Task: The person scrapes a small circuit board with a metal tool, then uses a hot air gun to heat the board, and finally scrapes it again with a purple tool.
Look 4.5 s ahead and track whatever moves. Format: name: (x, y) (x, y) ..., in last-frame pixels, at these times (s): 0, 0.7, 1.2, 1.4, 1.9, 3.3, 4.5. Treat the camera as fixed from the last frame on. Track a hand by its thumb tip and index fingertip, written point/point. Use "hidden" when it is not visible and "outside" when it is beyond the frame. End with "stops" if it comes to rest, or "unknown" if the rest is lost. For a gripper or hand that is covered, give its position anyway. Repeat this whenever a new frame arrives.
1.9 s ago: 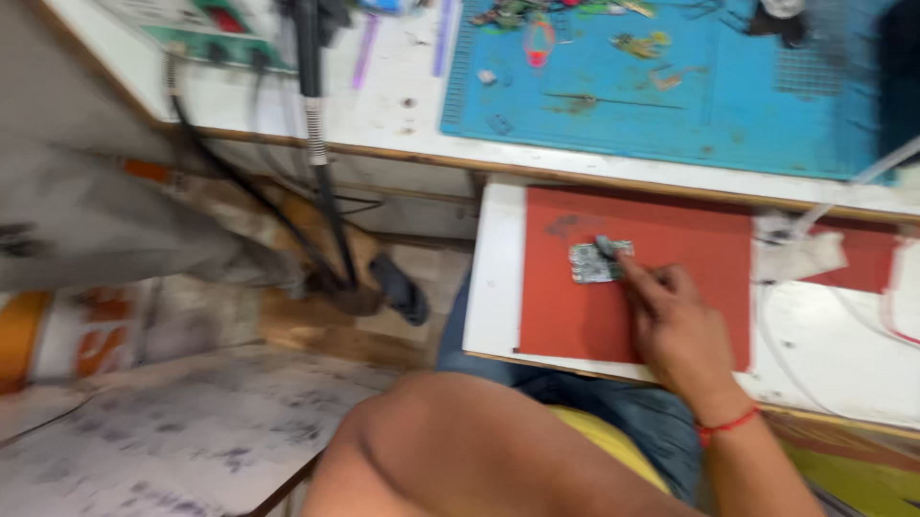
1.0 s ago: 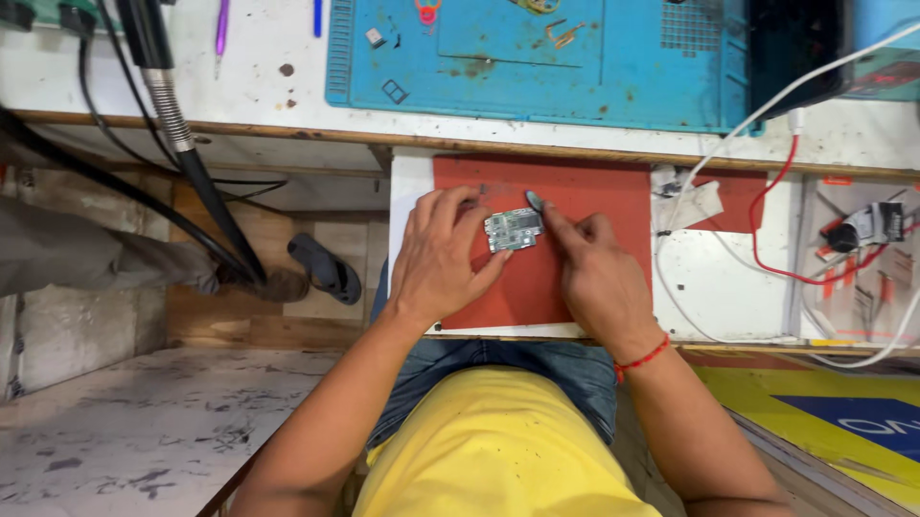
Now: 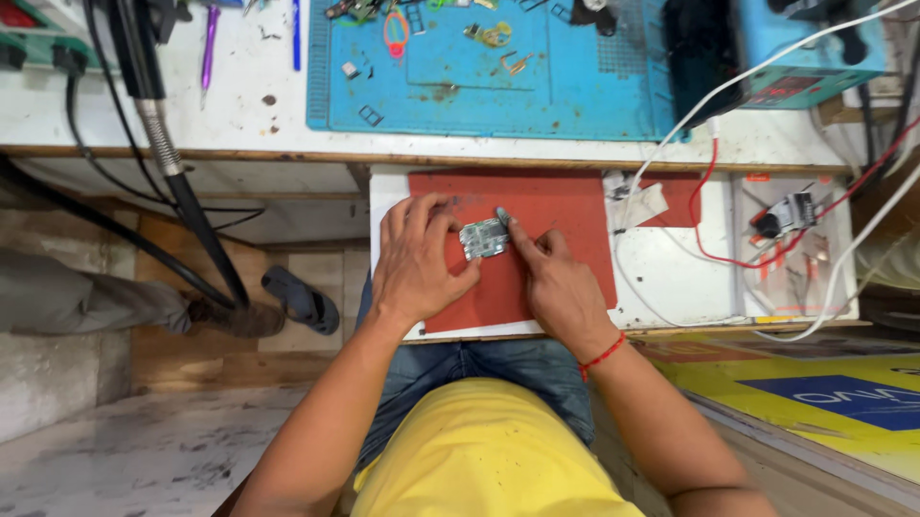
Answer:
purple and teal toothbrush: (505, 218) (513, 212) (500, 210) (500, 209) (496, 215) (483, 240) (485, 244)
left hand: (474, 264)/(455, 227) (477, 258)/(458, 221) (479, 255)/(461, 220) (478, 259)/(461, 222) (480, 258)/(461, 207) (481, 258)/(462, 223) (477, 261)/(462, 220)
right hand: (535, 269)/(514, 223) (537, 261)/(520, 222) (530, 267)/(507, 222) (530, 252)/(508, 216) (534, 261)/(507, 223) (527, 282)/(493, 242) (533, 289)/(495, 246)

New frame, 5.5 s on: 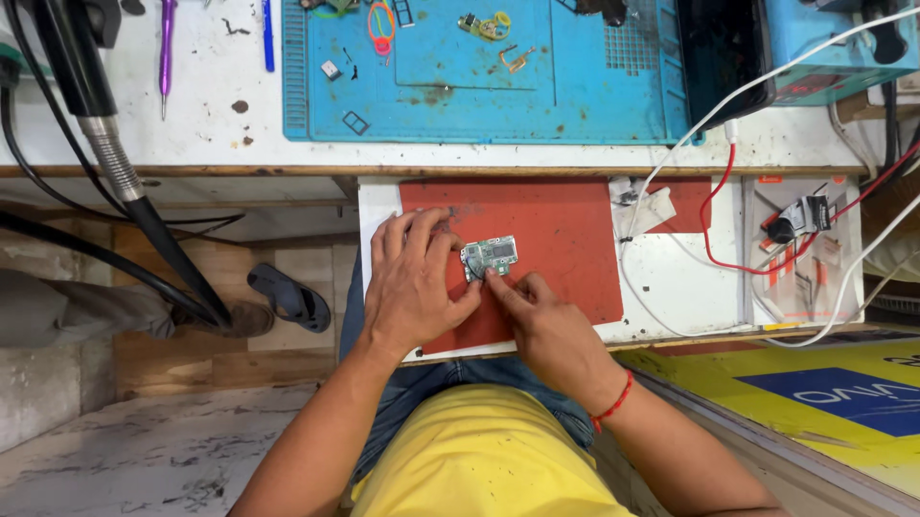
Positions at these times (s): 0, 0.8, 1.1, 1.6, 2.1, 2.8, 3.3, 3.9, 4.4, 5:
purple and teal toothbrush: (477, 264) (496, 240) (495, 235) (504, 240) (496, 241) (475, 265) (482, 267) (512, 235) (493, 255) (478, 264)
right hand: (520, 308)/(487, 264) (534, 296)/(512, 258) (532, 296)/(511, 254) (536, 294)/(515, 252) (532, 290)/(507, 254) (518, 305)/(483, 266) (529, 306)/(494, 269) (545, 285)/(522, 243) (537, 300)/(500, 257) (529, 305)/(493, 267)

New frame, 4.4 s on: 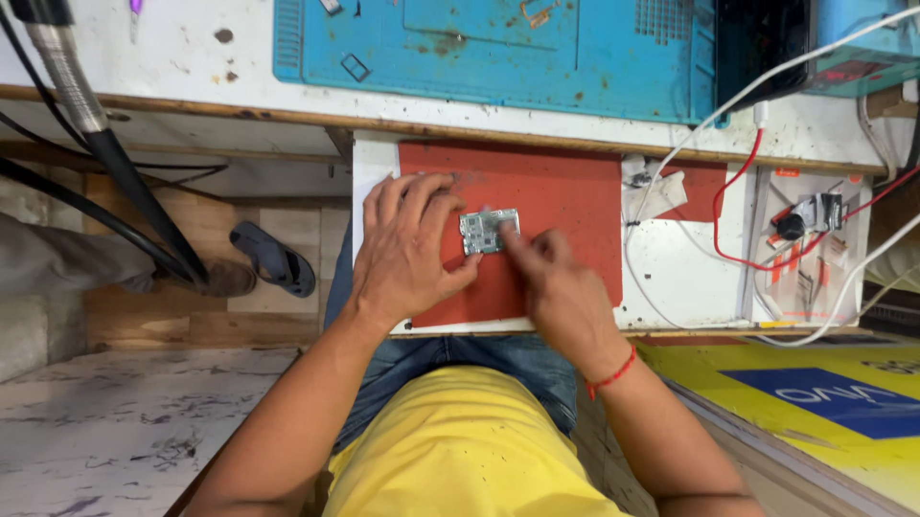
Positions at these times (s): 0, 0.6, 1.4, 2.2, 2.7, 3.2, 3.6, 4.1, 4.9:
purple and teal toothbrush: (496, 223) (478, 231) (500, 226) (477, 244) (487, 231) (509, 212) (518, 205) (519, 205) (522, 217)
left hand: (474, 259)/(457, 203) (473, 260)/(457, 216) (475, 257)/(457, 210) (473, 260)/(459, 220) (473, 266)/(457, 228) (476, 266)/(460, 234) outside outside (478, 266)/(466, 215)
right hand: (536, 274)/(503, 225) (528, 278)/(494, 235) (535, 272)/(506, 229) (517, 282)/(486, 243) (527, 274)/(499, 231) (533, 259)/(522, 225) (534, 251)/(529, 221) (539, 250)/(534, 223) (544, 265)/(530, 227)

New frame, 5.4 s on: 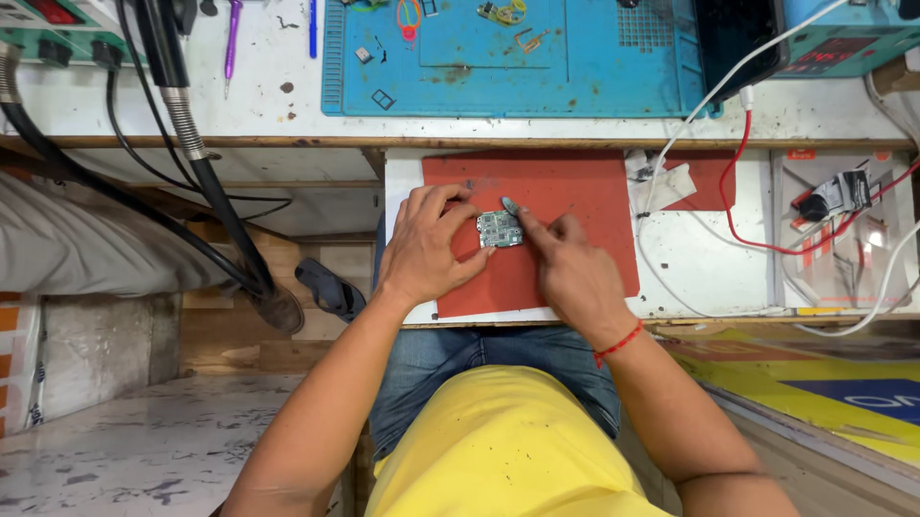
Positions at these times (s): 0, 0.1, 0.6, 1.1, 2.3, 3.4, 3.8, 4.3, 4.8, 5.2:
small green circuit board: (500, 228) (507, 225) (506, 225) (509, 227) (493, 212) (491, 209) (492, 204) (493, 206) (490, 204) (486, 206)
purple and teal toothbrush: (512, 208) (494, 224) (508, 231) (512, 238) (512, 191) (499, 214) (491, 211) (482, 210) (474, 216) (488, 191)
left hand: (488, 251)/(477, 210) (488, 252)/(475, 212) (487, 254)/(476, 214) (488, 254)/(476, 215) (487, 236)/(460, 204) (477, 234)/(456, 199) stops
right hand: (547, 253)/(523, 213) (534, 261)/(504, 218) (556, 275)/(523, 234) (547, 281)/(522, 238) (551, 240)/(526, 201) (546, 255)/(511, 212) (538, 256)/(504, 216) (524, 248)/(487, 209) (524, 246)/(487, 215) (529, 231)/(499, 196)

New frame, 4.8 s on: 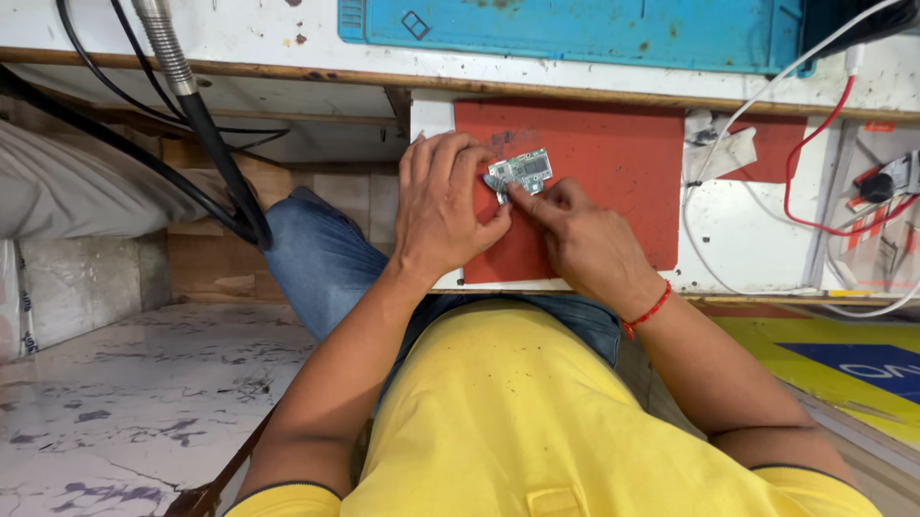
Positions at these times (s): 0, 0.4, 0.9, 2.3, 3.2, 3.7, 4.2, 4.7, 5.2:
small green circuit board: (519, 174) (516, 176) (518, 173) (515, 182) (518, 177) (519, 179) (522, 180) (526, 178) (522, 197)
purple and teal toothbrush: (499, 185) (521, 160) (528, 160) (536, 174) (514, 190) (504, 190) (508, 196) (516, 187) (629, 168)
left hand: (503, 207)/(484, 159) (503, 210)/(486, 160) (504, 208)/(485, 164) (508, 214)/(486, 171) (505, 208)/(486, 164) (506, 211)/(489, 169) (506, 210)/(489, 168) (506, 211)/(487, 170) (473, 185)/(447, 143)
right hand: (552, 224)/(514, 185) (560, 209)/(532, 166) (569, 210)/(541, 167) (574, 226)/(549, 184) (558, 234)/(530, 191) (552, 234)/(519, 192) (556, 241)/(520, 200) (563, 234)/(522, 191) (624, 188)/(626, 155)

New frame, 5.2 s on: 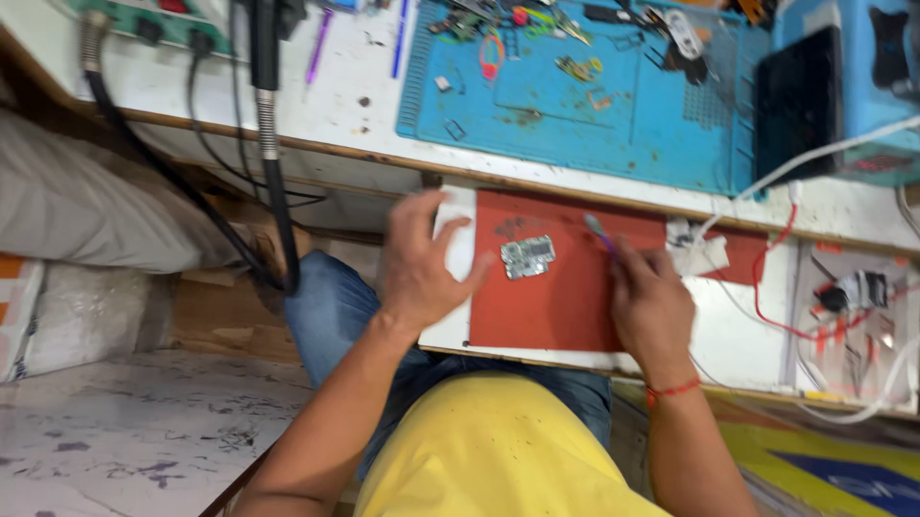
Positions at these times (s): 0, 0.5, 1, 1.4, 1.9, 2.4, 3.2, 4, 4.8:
small green circuit board: (528, 257) (528, 257) (528, 257) (528, 257) (528, 257) (524, 268) (529, 254) (524, 218) (518, 249)
purple and teal toothbrush: (612, 248) (630, 263) (624, 259) stops
black hot air gun: (264, 40) outside (538, 315) (506, 344) (412, 281) (440, 303) (470, 297) (454, 259) (442, 278)
left hand: (482, 253)/(463, 217) (268, 51)/(234, 28) (512, 322)/(489, 298) (521, 330)/(529, 284) (437, 259)/(446, 241) (454, 274)/(458, 260) (472, 296)/(470, 270) (477, 287)/(473, 260) (466, 286)/(461, 264)
right hand: (613, 265)/(614, 238) (620, 288)/(637, 256) (559, 301)/(583, 262) (520, 282)/(532, 253) (561, 263)/(571, 245) (554, 265)/(541, 232) (555, 263)/(546, 233) (560, 253)/(552, 221) (552, 256)/(536, 228)

